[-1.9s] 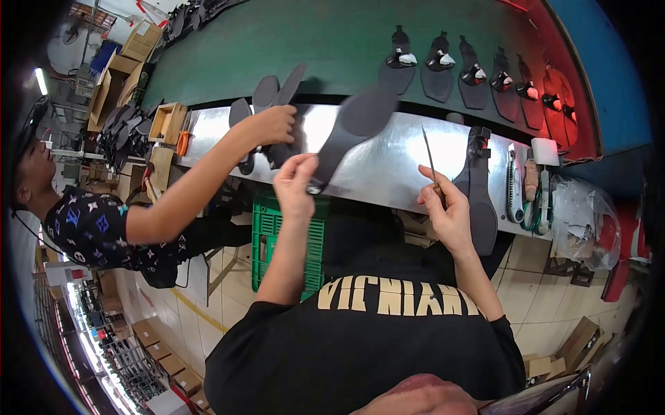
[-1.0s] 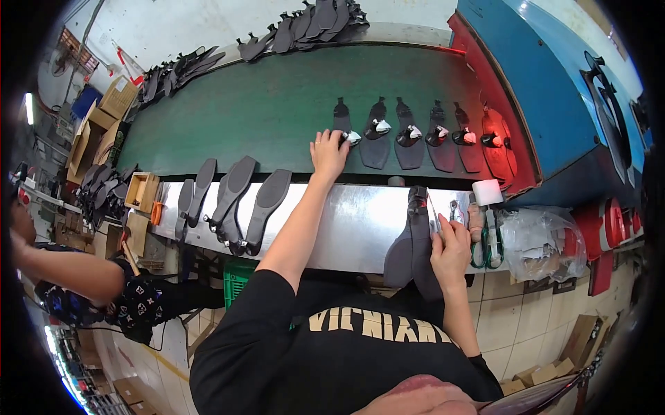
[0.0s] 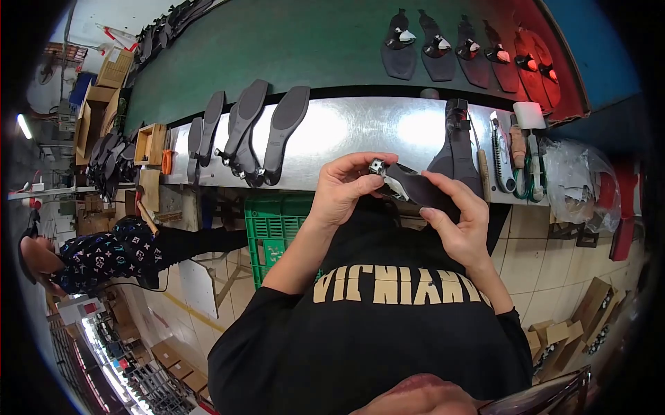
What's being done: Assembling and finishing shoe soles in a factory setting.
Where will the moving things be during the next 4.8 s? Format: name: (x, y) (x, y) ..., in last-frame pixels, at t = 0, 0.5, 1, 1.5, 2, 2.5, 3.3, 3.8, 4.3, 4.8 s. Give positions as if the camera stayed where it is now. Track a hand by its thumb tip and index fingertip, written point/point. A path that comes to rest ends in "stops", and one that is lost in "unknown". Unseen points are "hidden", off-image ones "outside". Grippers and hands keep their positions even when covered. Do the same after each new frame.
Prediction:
thin wooden-handled knife: (480, 161) (480, 161) (480, 161) (480, 161) (480, 161) (480, 161) (480, 161) (480, 161) (480, 161) (506, 122)
black rubber outsole: (428, 195) (426, 197) (428, 201) (449, 206) (450, 210) (435, 210) (443, 211) (442, 211) (424, 183) (379, 125)
glossy black shoe heel: (389, 176) (388, 180) (394, 183) (405, 195) (409, 188) (405, 184) (393, 210) (395, 213) (367, 190) (346, 180)
left hand: (379, 180)/(385, 156) (381, 187)/(386, 162) (382, 194)/(389, 171) (381, 201)/(399, 182) (387, 196)/(402, 172) (387, 195)/(399, 171) (385, 189)/(401, 193) (392, 201)/(397, 198) (352, 177)/(357, 168) (345, 155)/(359, 156)
right hand: (425, 211)/(428, 175) (424, 212)/(423, 182) (423, 213)/(420, 181) (420, 214)/(417, 184) (418, 211)/(417, 202) (408, 220)/(414, 208) (413, 210)/(420, 210) (413, 209)/(421, 202) (455, 176)/(465, 163) (507, 160)/(509, 139)

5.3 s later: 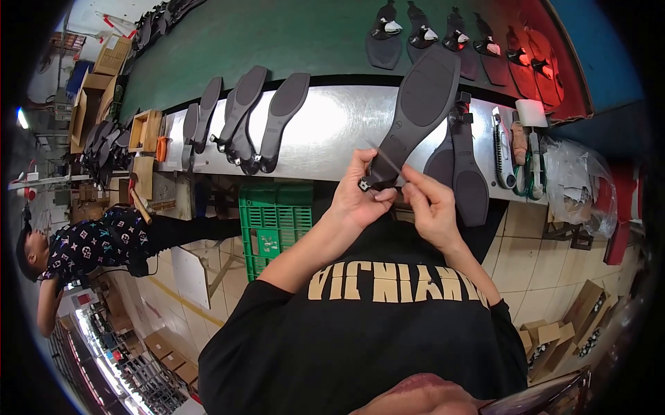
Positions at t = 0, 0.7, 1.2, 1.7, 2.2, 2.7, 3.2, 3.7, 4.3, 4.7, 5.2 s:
thin wooden-handled knife: (395, 169) (385, 178) (383, 171) (428, 146) (480, 123) (479, 128) (482, 138) (485, 150) stops
black rubber outsole: (416, 112) (431, 136) (335, 92) (235, 83) (247, 106) stops
glossy black shoe heel: (371, 182) (357, 175) (361, 173) (230, 153) hidden hidden hidden hidden hidden hidden hidden
black rubber outsole: (384, 43) (384, 43) (384, 43) (384, 43) (384, 43) (371, 37) (471, 166) (424, 183) (423, 183) (423, 184) (424, 192)
glossy black shoe heel: (388, 28) (388, 28) (388, 28) (388, 28) (388, 28) (367, 25) (398, 145) (385, 162) (386, 164) (384, 164) (388, 181)
left hand: (368, 147)/(378, 156) (314, 141)/(367, 158) (331, 130)/(364, 142) (181, 144)/(225, 123) (349, 41)/(334, 29) (375, 34)/(370, 25) (388, 154)/(393, 131) (376, 169)/(381, 145) (378, 170)/(384, 148) (379, 173)/(386, 150) (374, 188)/(388, 166)
right hand: (406, 188)/(402, 163) (401, 192)/(395, 181) (398, 190)/(399, 184) (440, 165)/(436, 163) (485, 148)/(488, 136) (478, 149)/(483, 130) (462, 170)/(474, 149) (419, 199)/(424, 166) (419, 200)/(423, 167) (419, 200)/(422, 167) (417, 206)/(416, 173)

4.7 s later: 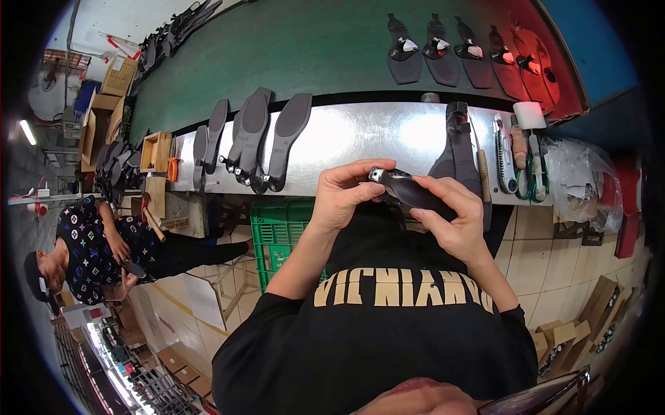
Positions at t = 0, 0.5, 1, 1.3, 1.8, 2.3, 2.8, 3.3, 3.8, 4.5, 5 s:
thin wooden-handled knife: (481, 160) (481, 160) (481, 160) (481, 160) (481, 160) (481, 160) (481, 160) (481, 160) (439, 188) (387, 199) (391, 192)
black rubber outsole: (423, 196) (424, 204) (429, 203) (429, 206) (426, 208) (439, 213) (431, 215) (388, 133) (396, 141) (429, 152) (425, 160)
glossy black shoe heel: (383, 179) (387, 196) (396, 186) (395, 188) (396, 188) (382, 216) (375, 222) (331, 178) (358, 192) (373, 196) (363, 195)
left hand: (380, 188)/(385, 165) (376, 202)/(388, 181) (381, 195)/(395, 171) (384, 199)/(396, 176) (387, 199)/(396, 175) (384, 199)/(394, 179) (391, 204)/(394, 203) (332, 160)/(339, 157) (355, 164)/(366, 167) (346, 157)/(379, 173) (313, 161)/(369, 177)
right hand: (419, 211)/(419, 180) (417, 217)/(414, 186) (417, 207)/(416, 185) (416, 213)/(415, 203) (410, 220)/(413, 208) (414, 220)/(413, 210) (409, 212)/(413, 203) (480, 152)/(489, 132) (445, 191)/(439, 162) (401, 213)/(397, 182) (406, 208)/(397, 199)

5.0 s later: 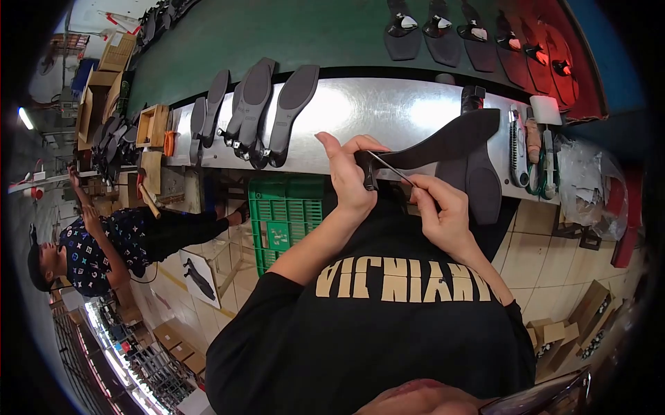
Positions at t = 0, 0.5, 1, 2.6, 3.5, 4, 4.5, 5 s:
thin wooden-handled knife: (400, 174) (397, 172) (399, 181) (488, 109) (486, 119) (492, 128) (498, 137) (498, 137)
black rubber outsole: (439, 143) (405, 88) (387, 95) (244, 104) stops
glossy black shoe heel: (369, 175) (374, 170) (376, 171) (218, 154) stops
black rubber outsole: (402, 36) (402, 36) (402, 36) (395, 34) (313, 99) (372, 141) (467, 165) (436, 172)
glossy black shoe heel: (403, 24) (403, 24) (403, 24) (396, 24) (302, 85) (367, 118) (400, 137) (395, 153)
left hand: (319, 137)/(378, 157) (346, 120)/(385, 138) (348, 117)/(382, 135) (399, 34)/(383, 21) (301, 95)/(298, 77) (360, 136)/(360, 107) (393, 142)/(397, 117) (390, 156)/(395, 133)
right hand: (416, 193)/(407, 182) (414, 189)/(413, 183) (407, 189)/(405, 178) (492, 132)/(496, 114) (487, 144)/(483, 123) (461, 157)/(451, 121) (458, 170)/(474, 152) (434, 190)/(434, 152)

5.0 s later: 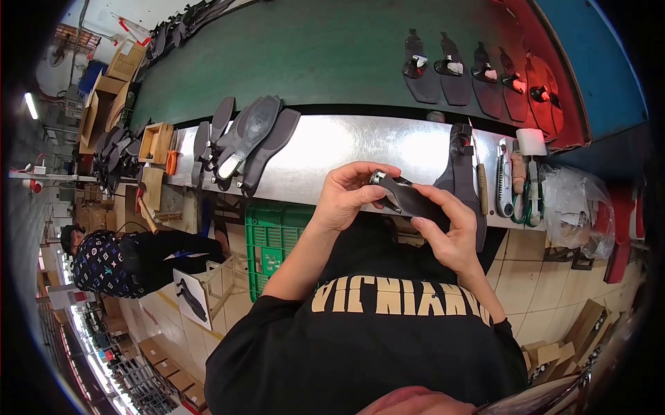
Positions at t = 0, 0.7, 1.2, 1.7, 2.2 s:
left hand: (380, 190)/(385, 169) (376, 167)/(396, 166) (384, 194)/(391, 173) (381, 199)/(388, 178) (383, 205)/(391, 183)

